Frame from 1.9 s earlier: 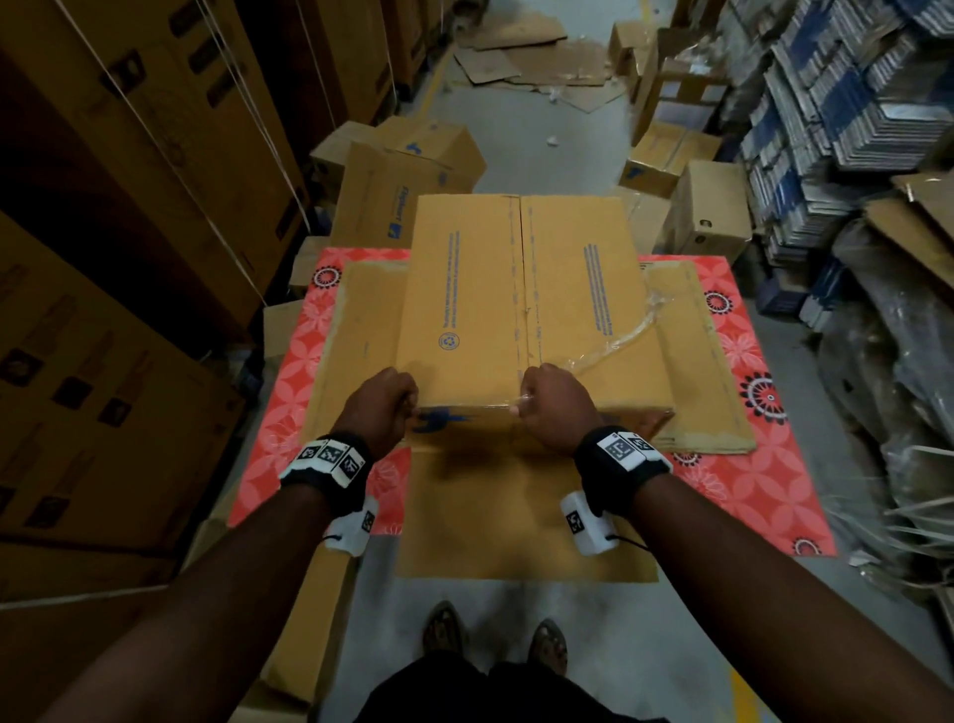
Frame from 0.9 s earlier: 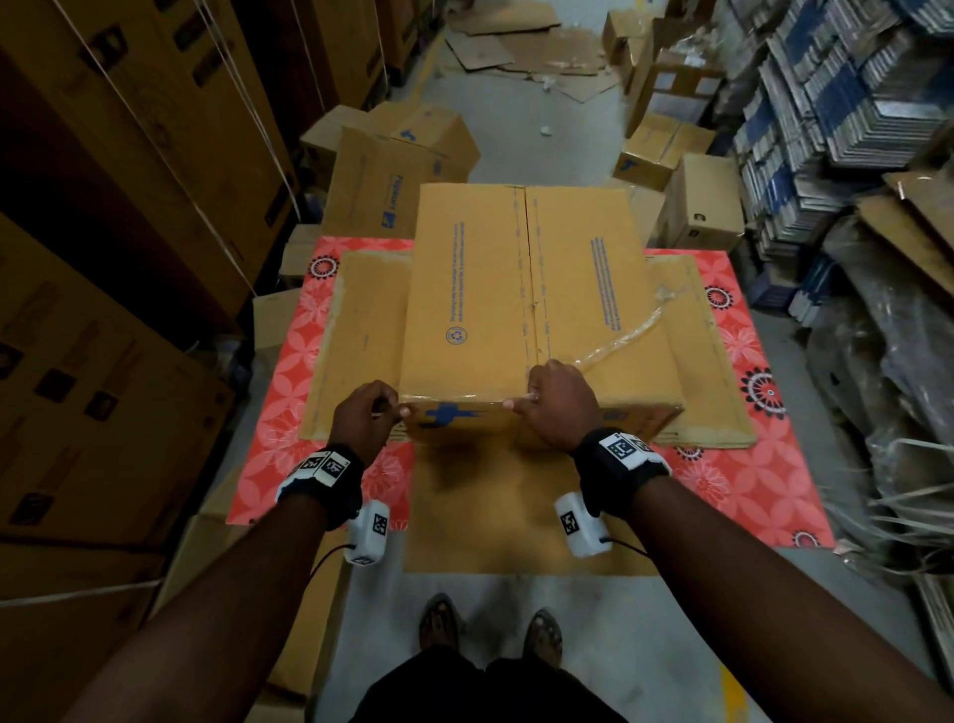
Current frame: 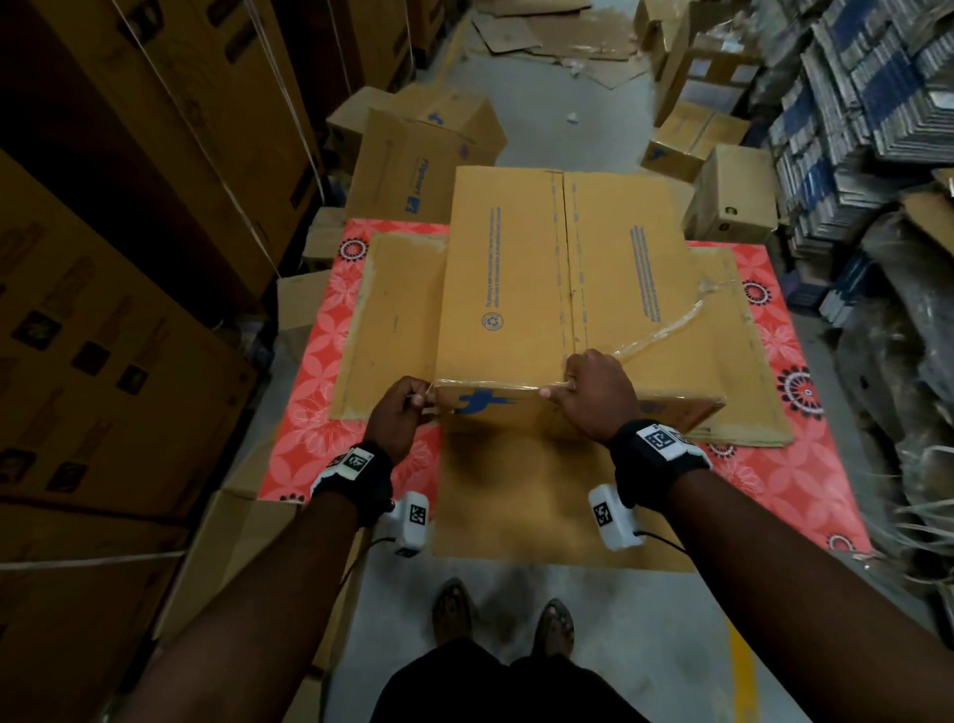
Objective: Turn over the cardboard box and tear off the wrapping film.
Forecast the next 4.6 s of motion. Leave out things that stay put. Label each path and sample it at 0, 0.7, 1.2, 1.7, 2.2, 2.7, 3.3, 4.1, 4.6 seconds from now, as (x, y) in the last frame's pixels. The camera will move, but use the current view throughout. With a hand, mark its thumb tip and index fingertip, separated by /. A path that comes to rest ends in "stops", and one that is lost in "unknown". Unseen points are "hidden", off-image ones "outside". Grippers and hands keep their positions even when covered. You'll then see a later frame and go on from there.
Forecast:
Flipkart cardboard box: (566, 316) (582, 326) (572, 321) (553, 319) (533, 317) (517, 312) (515, 303) stops
clear plastic tape film: (629, 350) (581, 361) (555, 370) (679, 378) (655, 385) (703, 412) (629, 405) (670, 409) (599, 413)
left hand: (418, 396)/(429, 402) (534, 374)/(539, 345) (542, 411)/(509, 358) (532, 395)/(500, 358) (630, 407)/(627, 373) (618, 397)/(619, 370) (754, 443)/(740, 417) (751, 469)/(732, 462) (686, 414)/(680, 409)
right hand: (541, 388)/(576, 389) (560, 399)/(573, 393) (588, 387)/(603, 384) (770, 420)/(782, 401) (710, 412)/(723, 399) (793, 464)/(798, 459) (758, 427)/(764, 411) (841, 427)/(861, 396) (696, 470)/(700, 422)

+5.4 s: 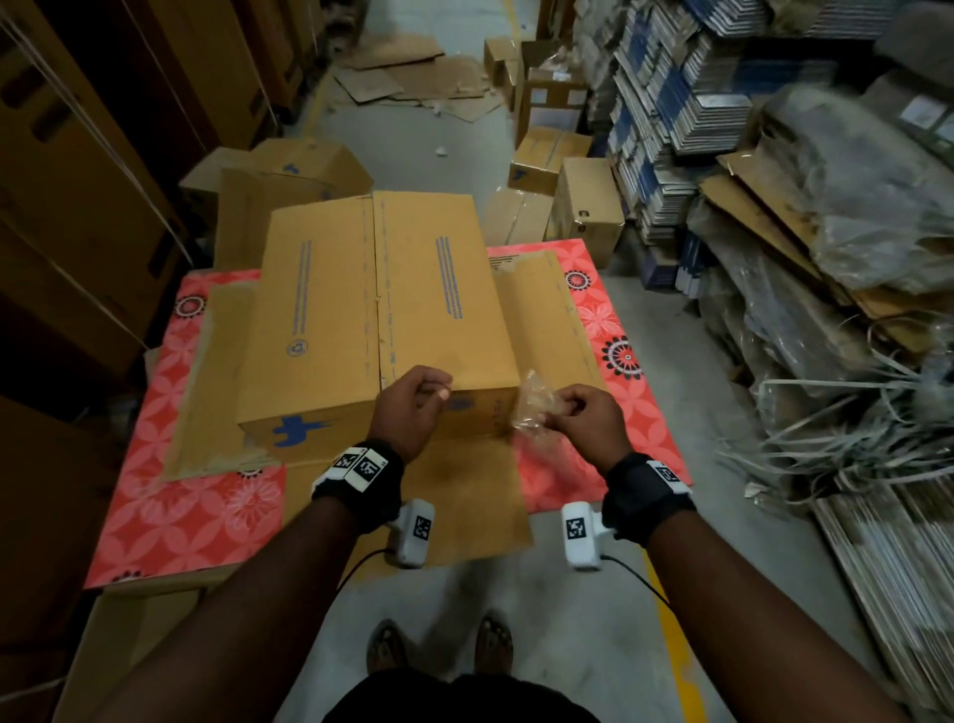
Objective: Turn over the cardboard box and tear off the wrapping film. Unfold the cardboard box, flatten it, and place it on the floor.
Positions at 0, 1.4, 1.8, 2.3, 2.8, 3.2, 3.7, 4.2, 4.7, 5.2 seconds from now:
Flipkart cardboard box: (380, 331) (380, 331) (380, 331) (372, 329) (400, 335) (402, 339) (414, 319) (479, 259) (454, 250) (448, 243)
clear plastic tape film: (534, 404) (861, 534) (775, 501) (775, 501) (775, 501) (775, 501) hidden hidden hidden hidden
left hand: (442, 391)/(447, 384) (748, 478)/(755, 454) (683, 440)/(687, 417) (438, 374)/(434, 351) (403, 404)/(379, 359) (340, 414)/(284, 358) (332, 379)/(263, 347) (377, 356)/(338, 352) (360, 402)/(348, 392) (326, 396)/(288, 357)
right hand: (537, 421)/(550, 409) (914, 572)/outside (758, 484)/(762, 474) (485, 391)/(494, 369) (453, 399)/(504, 348) (471, 389)/(508, 360) (474, 310)/(506, 293) (428, 200)/(460, 132) (375, 289)/(384, 214) (377, 282)/(389, 206)

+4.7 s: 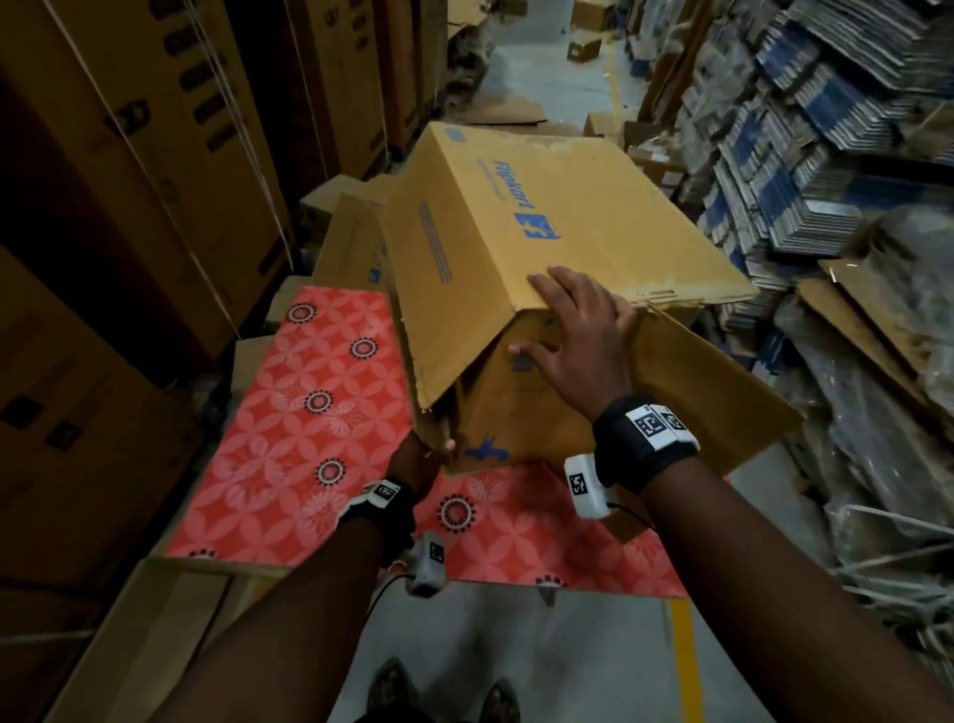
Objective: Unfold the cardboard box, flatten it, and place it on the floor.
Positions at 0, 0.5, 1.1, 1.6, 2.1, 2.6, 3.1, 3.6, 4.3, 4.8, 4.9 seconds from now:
Flipkart cardboard box: (544, 306) (532, 318) (566, 343) (603, 349) (608, 326) (599, 304) (588, 262) (570, 286) (582, 288) (611, 192) (626, 156)
left hand: (457, 440)/(440, 426) (437, 430)/(406, 385) (503, 397)/(466, 317) (465, 340)/(502, 270) (440, 339)/(483, 264) (425, 319)/(460, 254) (415, 265)/(458, 212) (419, 282)/(415, 257) (425, 261)/(413, 249) (434, 161)/(407, 126) (434, 128)/(402, 90)
right hand: (511, 344)/(535, 279) (515, 338)/(542, 274) (510, 349)/(529, 284) (595, 340)/(622, 289) (584, 308)/(627, 278) (611, 262)/(621, 260) (633, 234)/(641, 206) (615, 283)/(608, 246) (615, 278)/(608, 244) (666, 184)/(673, 150) (683, 149)/(697, 108)

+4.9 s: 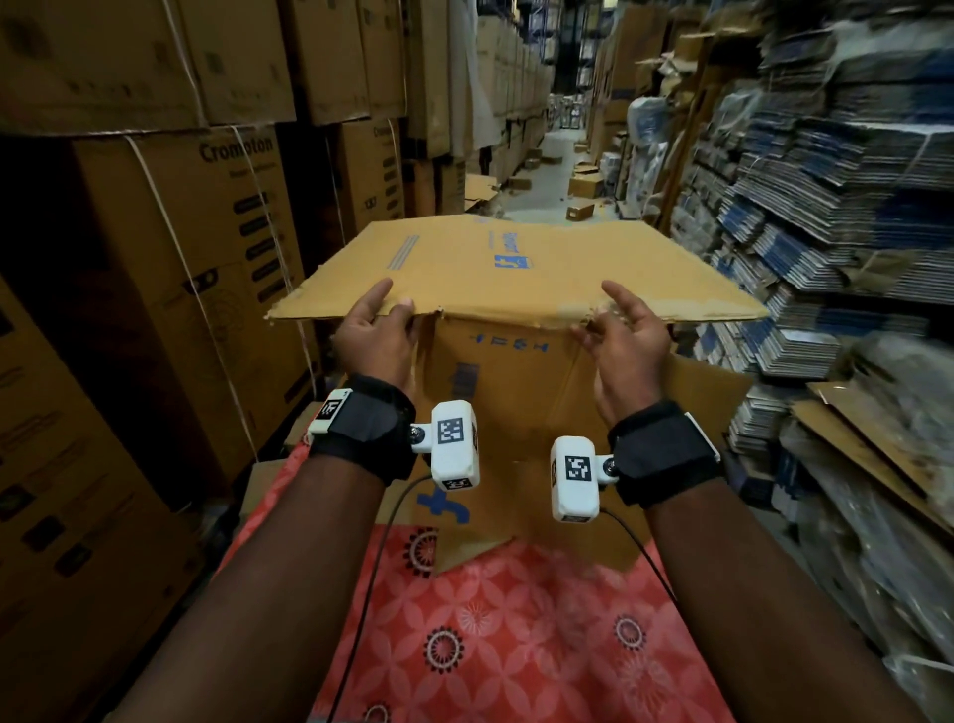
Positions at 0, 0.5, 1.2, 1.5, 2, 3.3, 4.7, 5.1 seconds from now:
Flipkart cardboard box: (510, 335) (518, 329) (533, 390) (550, 408) (512, 509) (513, 545) stops
left hand: (411, 305)/(390, 281) (420, 407)/(404, 383) (440, 487)/(417, 475) (434, 496)/(428, 496) (398, 563)/(381, 563) (414, 701)/(407, 696) outside/(347, 693) (410, 691)/(397, 716)
right hand: (597, 313)/(602, 286) (583, 405)/(588, 378) (595, 513)/(606, 502) (615, 528)/(625, 518) (584, 598)/(597, 592) outside outside outside

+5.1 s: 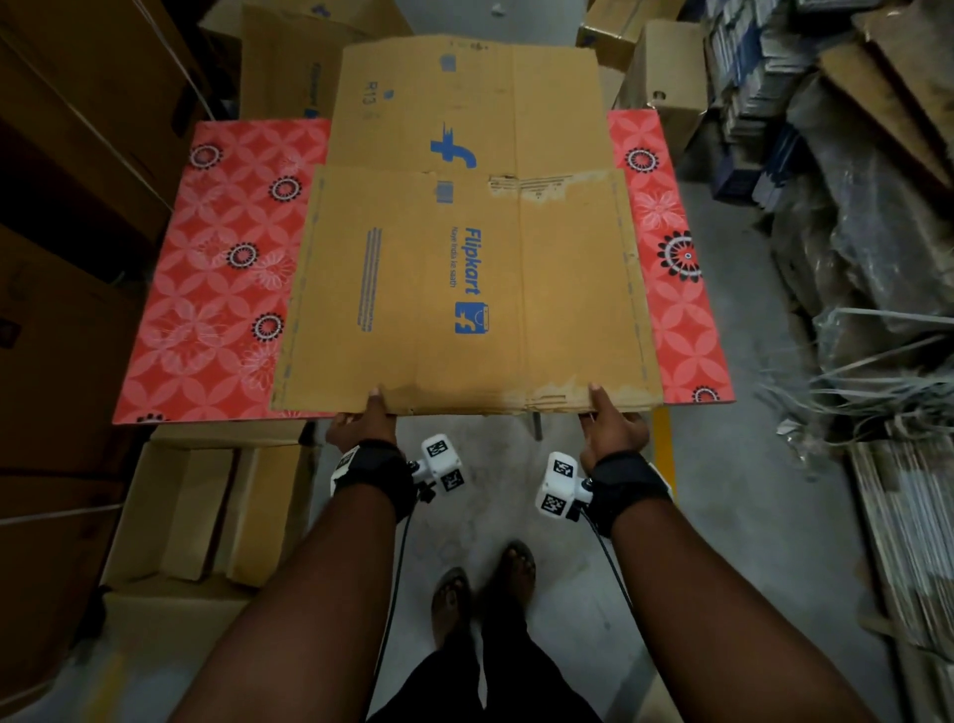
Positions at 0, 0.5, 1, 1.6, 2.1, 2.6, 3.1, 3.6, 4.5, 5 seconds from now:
Flipkart cardboard box: (470, 239) (469, 234) (531, 224) (870, 321) outside (866, 518) (790, 447) (748, 459) (681, 416) (674, 419)
left hand: (378, 387)/(372, 407) (386, 373)/(382, 380) (426, 338)/(407, 320) (747, 401)/(708, 378) (889, 560)/(809, 524) (747, 585)/(713, 578) (702, 523)/(682, 524) (679, 535)/(667, 537) (626, 465)/(622, 472) unknown
right hand: (588, 388)/(605, 400) (577, 381)/(584, 383) (660, 375)/(686, 379) outside outside outside (900, 582)/(887, 612) (832, 581)/(841, 597) (714, 505)/(715, 519) (693, 520)/(688, 525)

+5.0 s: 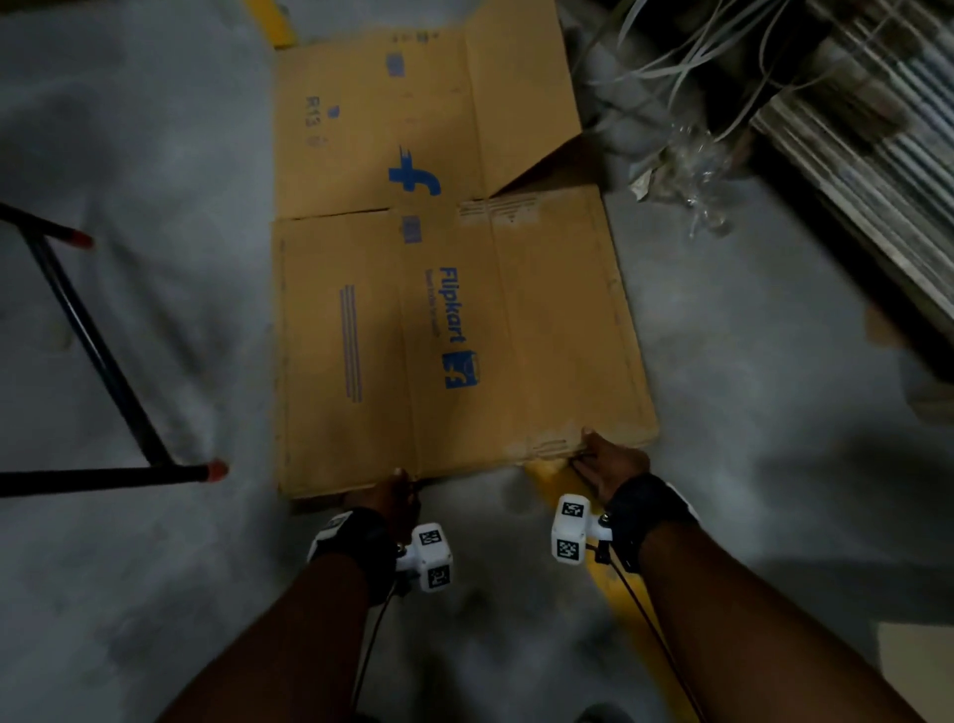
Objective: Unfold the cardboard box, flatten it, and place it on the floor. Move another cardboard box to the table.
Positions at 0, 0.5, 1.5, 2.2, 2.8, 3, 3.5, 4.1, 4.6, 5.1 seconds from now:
Flipkart cardboard box: (444, 268) (426, 231) (426, 231) hidden hidden hidden hidden hidden hidden hidden
right hand: (578, 434)/(576, 447) (629, 449)/(621, 458) unknown

